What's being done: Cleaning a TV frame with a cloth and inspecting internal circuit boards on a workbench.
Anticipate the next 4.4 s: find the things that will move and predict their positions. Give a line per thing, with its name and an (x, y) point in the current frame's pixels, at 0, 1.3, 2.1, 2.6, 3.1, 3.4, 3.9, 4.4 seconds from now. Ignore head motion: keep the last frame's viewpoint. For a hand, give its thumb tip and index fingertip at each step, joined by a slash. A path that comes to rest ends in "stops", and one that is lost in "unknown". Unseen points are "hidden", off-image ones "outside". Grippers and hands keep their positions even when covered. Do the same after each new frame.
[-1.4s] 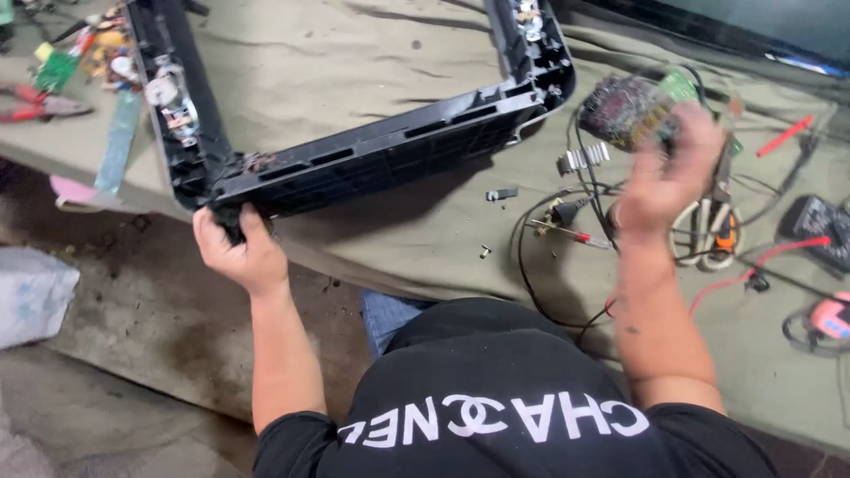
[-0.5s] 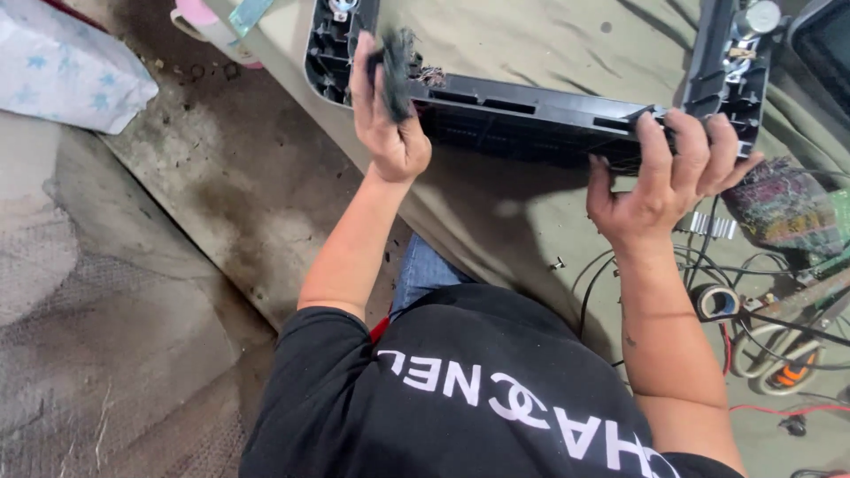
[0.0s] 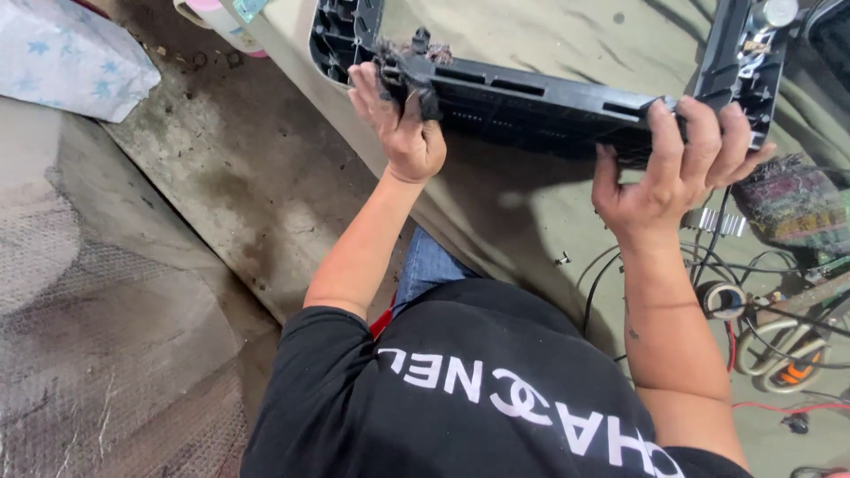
dark frayed cleaning cloth: (413, 80) (405, 90) (411, 91) (382, 91) (355, 123) (397, 124) (406, 118) (314, 138)
left hand: (411, 111)/(417, 87) (399, 107)/(387, 52) (406, 90)/(397, 45) (332, 125)/(375, 49) (327, 109)/(350, 98) (389, 117)/(379, 98) (398, 108)/(399, 80) (288, 127)/(318, 110)

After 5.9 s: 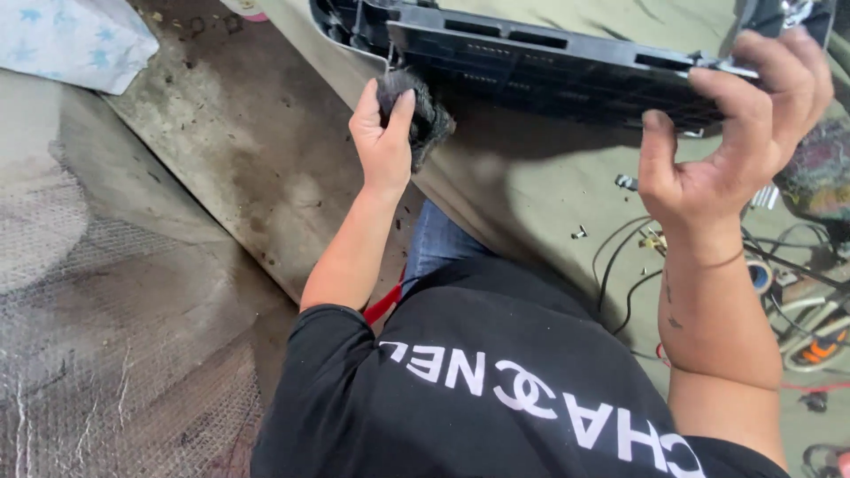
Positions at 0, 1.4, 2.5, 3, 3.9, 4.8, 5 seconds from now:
black plastic TV frame: (564, 60) (542, 86) (526, 68) (567, 70) (578, 66) (587, 67) (589, 67)
dark frayed cleaning cloth: (417, 113) (421, 111) (420, 106) (422, 98) (432, 121) (423, 90) (422, 99)
left hand: (407, 91)/(410, 96) (412, 75)/(413, 50) (401, 71)/(403, 48) (411, 73)/(411, 56) (420, 84)/(407, 56) (417, 71)/(412, 53) (412, 81)/(413, 51)
right hand: (661, 111)/(695, 78) (686, 143)/(770, 92) outside (738, 102)/(792, 56) (745, 88)/(792, 58) (743, 93)/(790, 63) (737, 88)/(784, 59)

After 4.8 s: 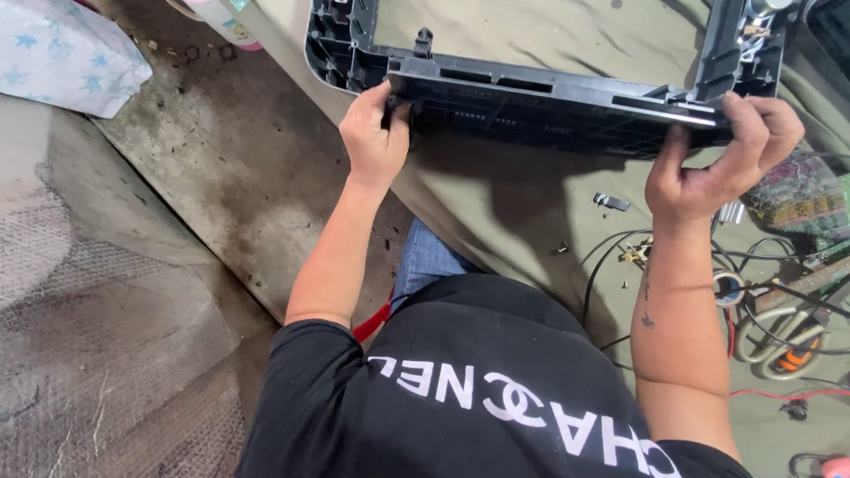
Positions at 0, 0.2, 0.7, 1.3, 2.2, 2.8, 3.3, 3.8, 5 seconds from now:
black plastic TV frame: (555, 98) (557, 98) (557, 103) (555, 100) (548, 111) (535, 109) (535, 109) (537, 110) (494, 148)
dark frayed cleaning cloth: (405, 117) (405, 125) (387, 99) (389, 109) (469, 166) (526, 193) (537, 222) (542, 234) (606, 191)
left hand: (399, 100)/(395, 84) (395, 108)/(396, 82) (378, 93)/(393, 51) (389, 99)/(386, 61) (480, 193)/(485, 180) (512, 202)/(487, 211) (432, 151)/(376, 113) (434, 75)/(416, 67) (441, 147)/(445, 121)
right hand: (685, 124)/(722, 99) (680, 119)/(716, 95) (678, 122)/(714, 99) (678, 122)/(712, 99) (674, 127)/(722, 104) (626, 195)/(668, 171) (529, 243)/(556, 200) (551, 272)/(551, 243) (611, 183)/(615, 178)

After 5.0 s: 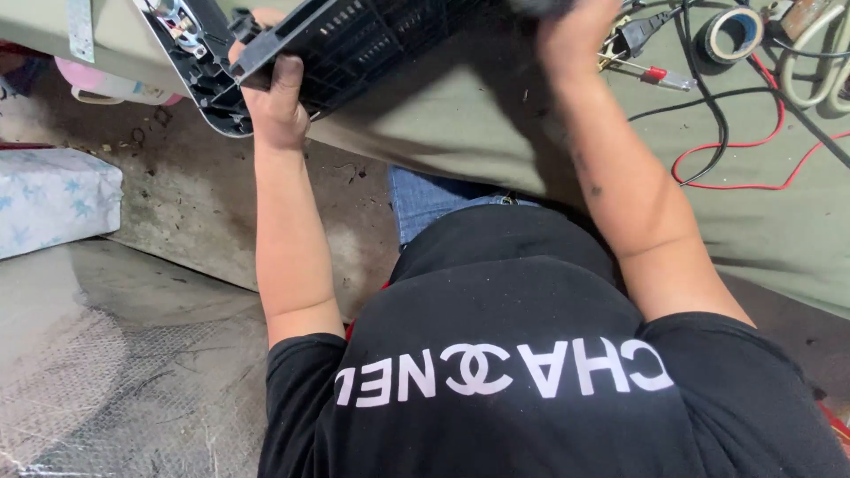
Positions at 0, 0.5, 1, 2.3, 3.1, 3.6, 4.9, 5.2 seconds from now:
black plastic TV frame: (365, 29) (380, 16) outside outside outside outside outside outside
dark frayed cleaning cloth: (538, 7) (449, 67) (495, 29) (441, 86) outside outside (516, 40) (454, 91)
left hand: (289, 59)/(283, 29) (289, 55)/(271, 27) (297, 60)/(299, 41) (298, 75)/(302, 49) (289, 67)/(292, 39) (275, 61)/(274, 44) (419, 99)/(372, 62) (461, 89)/(447, 58)
right hand: outside (439, 43)/(456, 35) outside (464, 52)/(470, 35) outside outside (537, 20)/(532, 4) (472, 107)/(463, 97)

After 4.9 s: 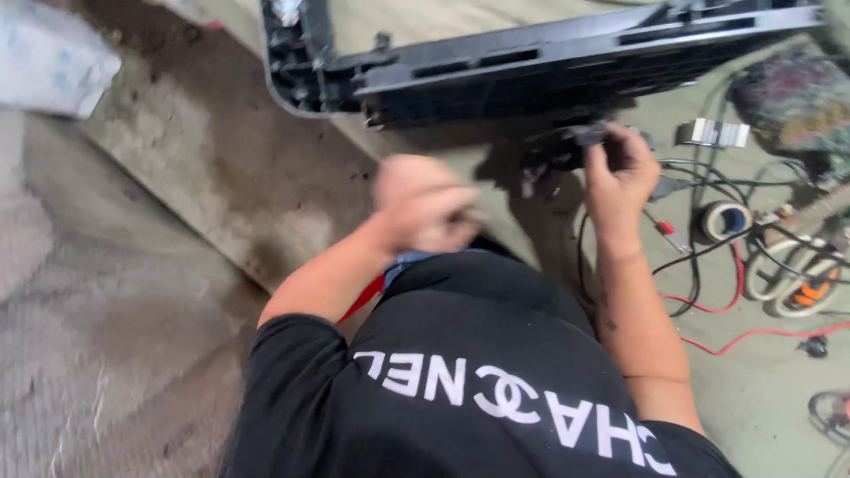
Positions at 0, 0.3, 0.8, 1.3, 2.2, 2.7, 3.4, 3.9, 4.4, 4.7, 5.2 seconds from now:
black plastic TV frame: (551, 66) (551, 66) (551, 66) (532, 49) (535, 46) (542, 65) (525, 55) (536, 56) (538, 52) (534, 57) (523, 60)
dark frayed cleaning cloth: (568, 149) (501, 163) (486, 151) (349, 142) (369, 137) (386, 147) (389, 145) (393, 147) (386, 149) (386, 148) (379, 147)
left hand: (485, 172)/(464, 127) (507, 165)/(506, 133) (472, 126)/(479, 123) (329, 128)/(328, 111) (357, 112)/(362, 109) (374, 109)/(378, 108) (370, 108)/(373, 102) (369, 99)/(377, 104) (368, 94)/(376, 111) stops
right hand: (591, 142)/(594, 129) (510, 184)/(506, 172) (550, 60)/outside (523, 66)/(551, 2) (522, 66)/outside (694, 214)/(712, 202) outside (563, 79)/outside (555, 82)/(635, 7) (564, 73)/(636, 3) (564, 80)/(632, 9)

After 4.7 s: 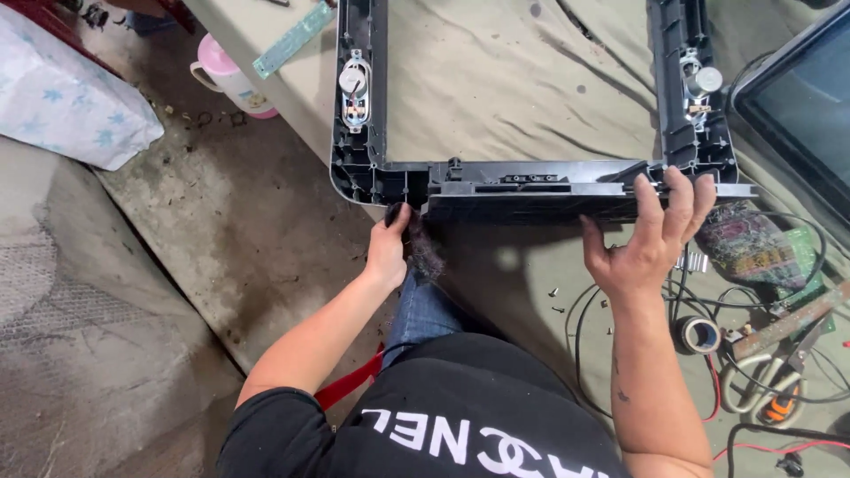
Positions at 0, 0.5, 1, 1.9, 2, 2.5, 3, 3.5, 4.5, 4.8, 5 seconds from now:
black plastic TV frame: (551, 193) (546, 193) (565, 199) (567, 198) (569, 202) (610, 213) (633, 200) (648, 204) (653, 209) (648, 213) (641, 214)
dark frayed cleaning cloth: (420, 244) (411, 242) (382, 245) (405, 236) (411, 250) (484, 285) (757, 204) (745, 219) (686, 234) (685, 226) (676, 231)
left hand: (411, 199)/(416, 213) (409, 201)/(410, 213) (371, 212)/(370, 225) (393, 232)/(397, 226) (395, 241)/(403, 239) (481, 325)/(496, 313) (617, 213)/(623, 179) (628, 211)/(617, 186) (636, 221)/(625, 190) (632, 217)/(622, 190) (629, 221)/(617, 194)
right hand: (583, 211)/(639, 176) (583, 216)/(637, 180) (598, 217)/(640, 184) (596, 217)/(641, 183) (601, 218)/(643, 186) (559, 318)/(597, 257) (670, 229)/(703, 185) (723, 223)/(757, 188) (651, 258)/(674, 217) (661, 254)/(673, 206) (646, 248)/(657, 225)

